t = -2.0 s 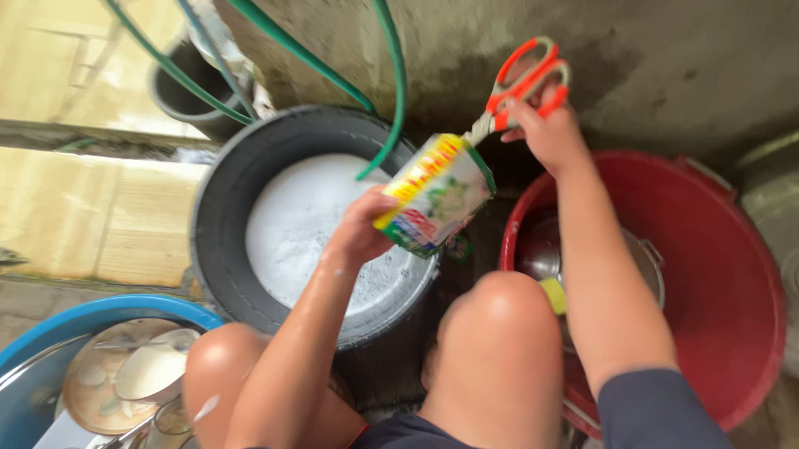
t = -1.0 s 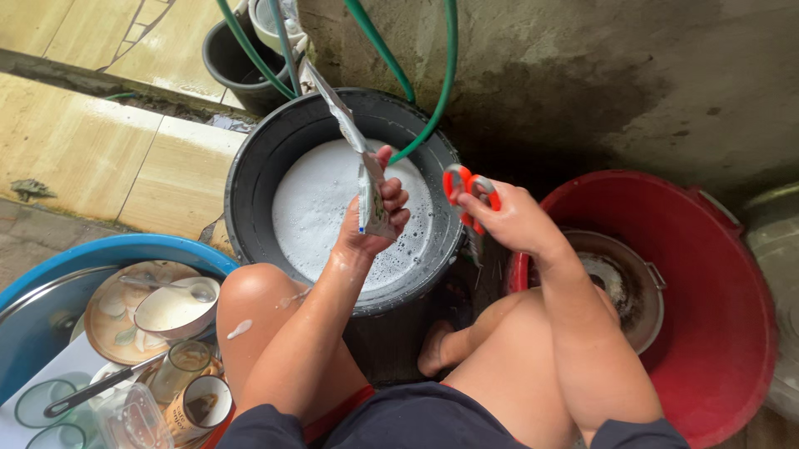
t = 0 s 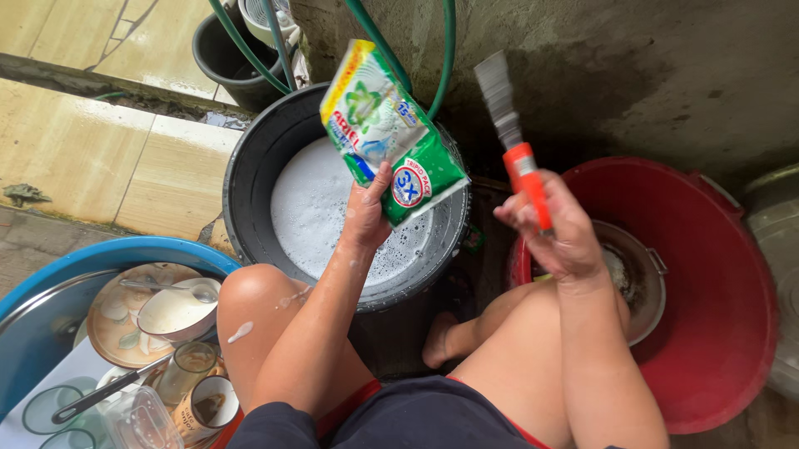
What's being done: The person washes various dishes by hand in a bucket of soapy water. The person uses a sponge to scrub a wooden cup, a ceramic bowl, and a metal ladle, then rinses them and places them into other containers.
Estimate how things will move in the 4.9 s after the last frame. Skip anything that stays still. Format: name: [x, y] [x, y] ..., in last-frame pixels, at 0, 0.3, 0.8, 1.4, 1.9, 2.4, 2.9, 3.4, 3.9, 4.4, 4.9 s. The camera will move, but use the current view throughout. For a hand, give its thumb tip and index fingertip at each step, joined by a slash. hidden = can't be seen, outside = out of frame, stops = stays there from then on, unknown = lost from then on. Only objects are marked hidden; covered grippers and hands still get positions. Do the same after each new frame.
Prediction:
green Ariel detergent sachet: [390, 135] [385, 132] [394, 141] [438, 149] [423, 154] [352, 132] [300, 142] [305, 150] [298, 172] [295, 199] [299, 180]
orange-handled scissors: [517, 152] [510, 213] [479, 233] [504, 237] [527, 232] [489, 207] [473, 228] [460, 245] [449, 259] stops
left hand: [385, 164]/[392, 145] [384, 164]/[388, 145] [390, 169]/[396, 153] [435, 169]/[441, 160] [417, 168]/[419, 165] [335, 160]/[338, 144] [324, 156]/[310, 153] [331, 173]/[316, 174] [326, 197]/[310, 199] [340, 216]/[331, 218] [310, 185]/[316, 182]
right hand: [529, 210]/[531, 174] [507, 274]/[488, 222] [465, 276]/[477, 264] [491, 268]/[489, 274] [514, 240]/[503, 259] [491, 195]/[470, 214] [470, 213]/[464, 228] [372, 179]/[350, 187] [337, 179]/[321, 179] [335, 188]/[323, 200] [393, 188]/[389, 185]

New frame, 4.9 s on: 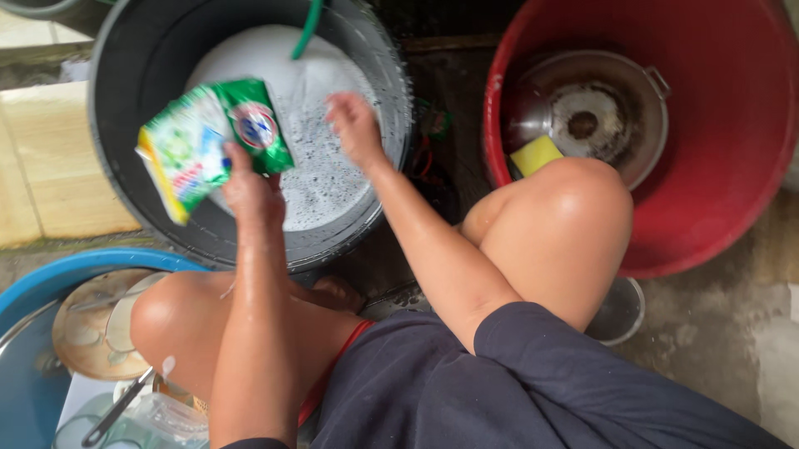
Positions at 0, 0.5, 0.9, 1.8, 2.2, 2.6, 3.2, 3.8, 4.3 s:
green Ariel detergent sachet: [212, 143] [294, 127] [225, 132] [182, 96] [262, 112] [289, 86] [263, 108] [267, 120] [256, 133]
yellow sponge: [537, 156] [537, 156] [537, 156] [347, 44] [305, 57] [306, 55] [298, 113] [301, 108] [312, 97]
left hand: [229, 145]/[236, 135] [281, 153]/[294, 135] [240, 159]/[243, 138] [183, 118]/[182, 107] [249, 157]/[188, 160] [298, 127]/[247, 31] [250, 115]/[243, 108] [259, 114]/[251, 129] [255, 121]/[244, 125]
right hand: [332, 105]/[326, 102] [302, 130]/[302, 127] [581, 100]/[601, 69] [332, 41]/[329, 33] [280, 88]/[274, 45] [285, 78]/[274, 27] [321, 65]/[278, 79] [328, 63]/[281, 69] [322, 55]/[307, 88]

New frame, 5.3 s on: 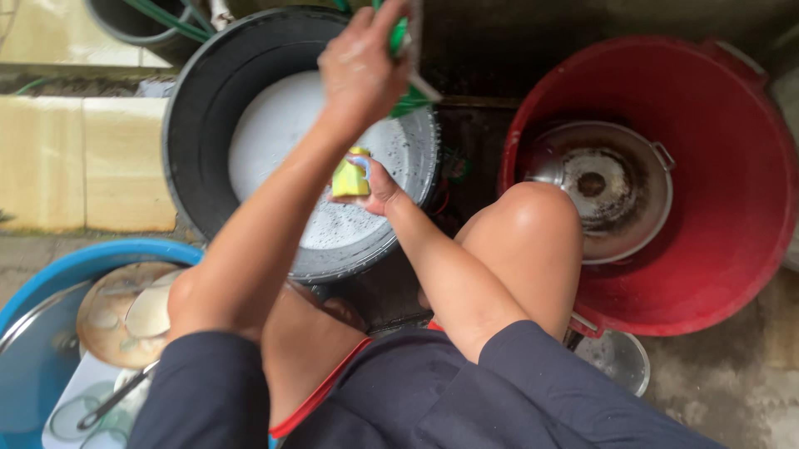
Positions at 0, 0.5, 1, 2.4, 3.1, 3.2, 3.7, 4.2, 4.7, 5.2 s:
green Ariel detergent sachet: [406, 62] [490, 108] [480, 137] [468, 142] stops
yellow sponge: [351, 177] [363, 175] [362, 182] [348, 161] [352, 208] [336, 185] [341, 184] [312, 141] [301, 113] [321, 113]
metal spoon: [149, 283] [149, 283] [149, 283] [173, 295] [257, 168] [268, 166] [312, 194] [316, 185] [322, 171] [331, 151]
left hand: [401, 54]/[402, 24] [476, 112]/[483, 101] [475, 133]/[474, 143] [166, 281]/[167, 279] [240, 189]/[249, 181] [263, 172]/[267, 171] [300, 189]/[304, 193] [300, 164]/[316, 176] [338, 150]/[348, 147] [338, 156]/[350, 157]
right hand: [352, 154]/[342, 158] [356, 165]/[352, 178] [350, 171]/[350, 173] [335, 145]/[333, 156] [350, 213]/[348, 197] [340, 189]/[338, 178] [331, 185]/[336, 183] [307, 124]/[301, 127] [297, 123]/[289, 90] [309, 112]/[315, 112]

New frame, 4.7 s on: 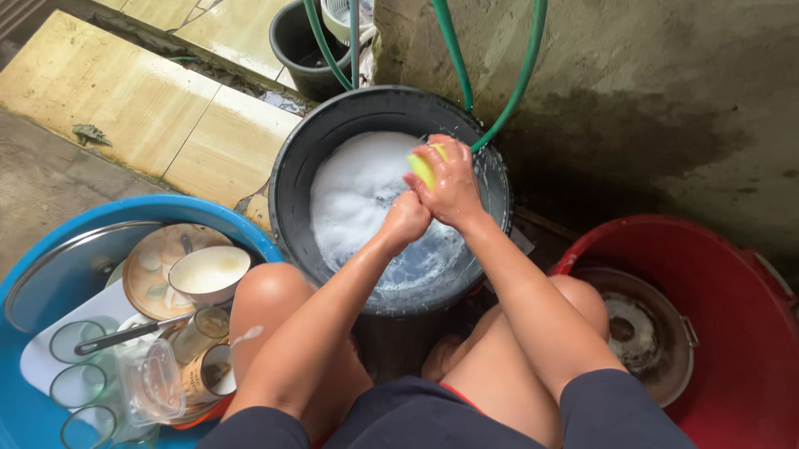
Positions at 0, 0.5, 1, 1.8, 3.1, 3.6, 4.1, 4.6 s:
yellow sponge: [426, 166] [436, 172] [442, 166] [426, 170] [444, 164] [434, 234] [447, 223] [464, 202]
metal spoon: [396, 215] [422, 202] [427, 208] [416, 203] [435, 210] [423, 248] [423, 263] [420, 259]
left hand: [427, 204]/[433, 205] [425, 208]/[432, 213] [426, 207]/[431, 214] [426, 217]/[430, 212] [434, 208]/[422, 229] [423, 249]/[422, 266] [426, 266]/[426, 272] [421, 241]/[420, 269]
right hand: [418, 171]/[428, 147] [428, 168]/[432, 169] [431, 152]/[437, 161] [402, 175]/[417, 146] [424, 165]/[429, 165] [445, 215]/[435, 222] [425, 214]/[427, 232] [444, 194]/[440, 192]

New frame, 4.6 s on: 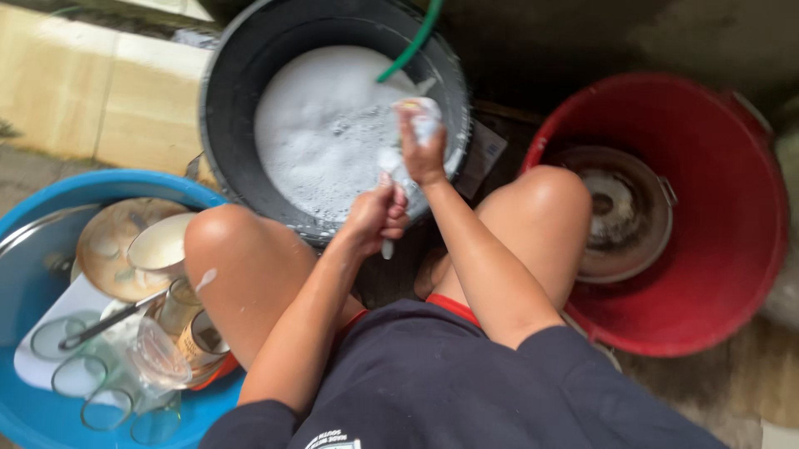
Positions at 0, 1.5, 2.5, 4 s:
yellow sponge: [418, 118] [386, 159] [636, 144] [367, 179]
metal spoon: [388, 193] [369, 194] hidden hidden
left hand: [385, 174]/[391, 203] [379, 197]/[378, 209] [388, 156]/[393, 153] [128, 272]/[109, 250]
right hand: [394, 115]/[390, 114] [406, 123]/[387, 143] [653, 108]/[656, 108] [346, 180]/[364, 165]

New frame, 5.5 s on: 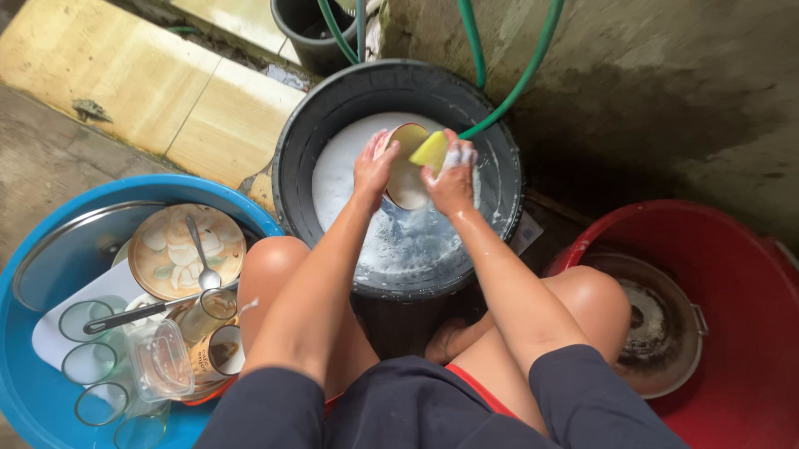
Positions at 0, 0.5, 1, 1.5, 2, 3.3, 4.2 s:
yellow sponge: [431, 151] [418, 191] [457, 139] [421, 158] [421, 218] [447, 166] [493, 157]
ceramic bowl with pink flower pattern: [407, 166] [428, 168] [448, 174] [443, 170] [424, 200] [443, 195] [445, 189]
left hand: [402, 150]/[388, 131] [382, 152]/[391, 132] [405, 158]/[417, 145] [392, 163]/[411, 151] [385, 185]/[389, 167] [405, 178]/[410, 166] [411, 184]/[417, 174]
right hand: [426, 169]/[447, 131] [432, 199]/[427, 194] [444, 156]/[445, 141] [410, 170]/[411, 167] [434, 219]/[414, 210] [443, 172]/[435, 154] [484, 137]/[475, 137]

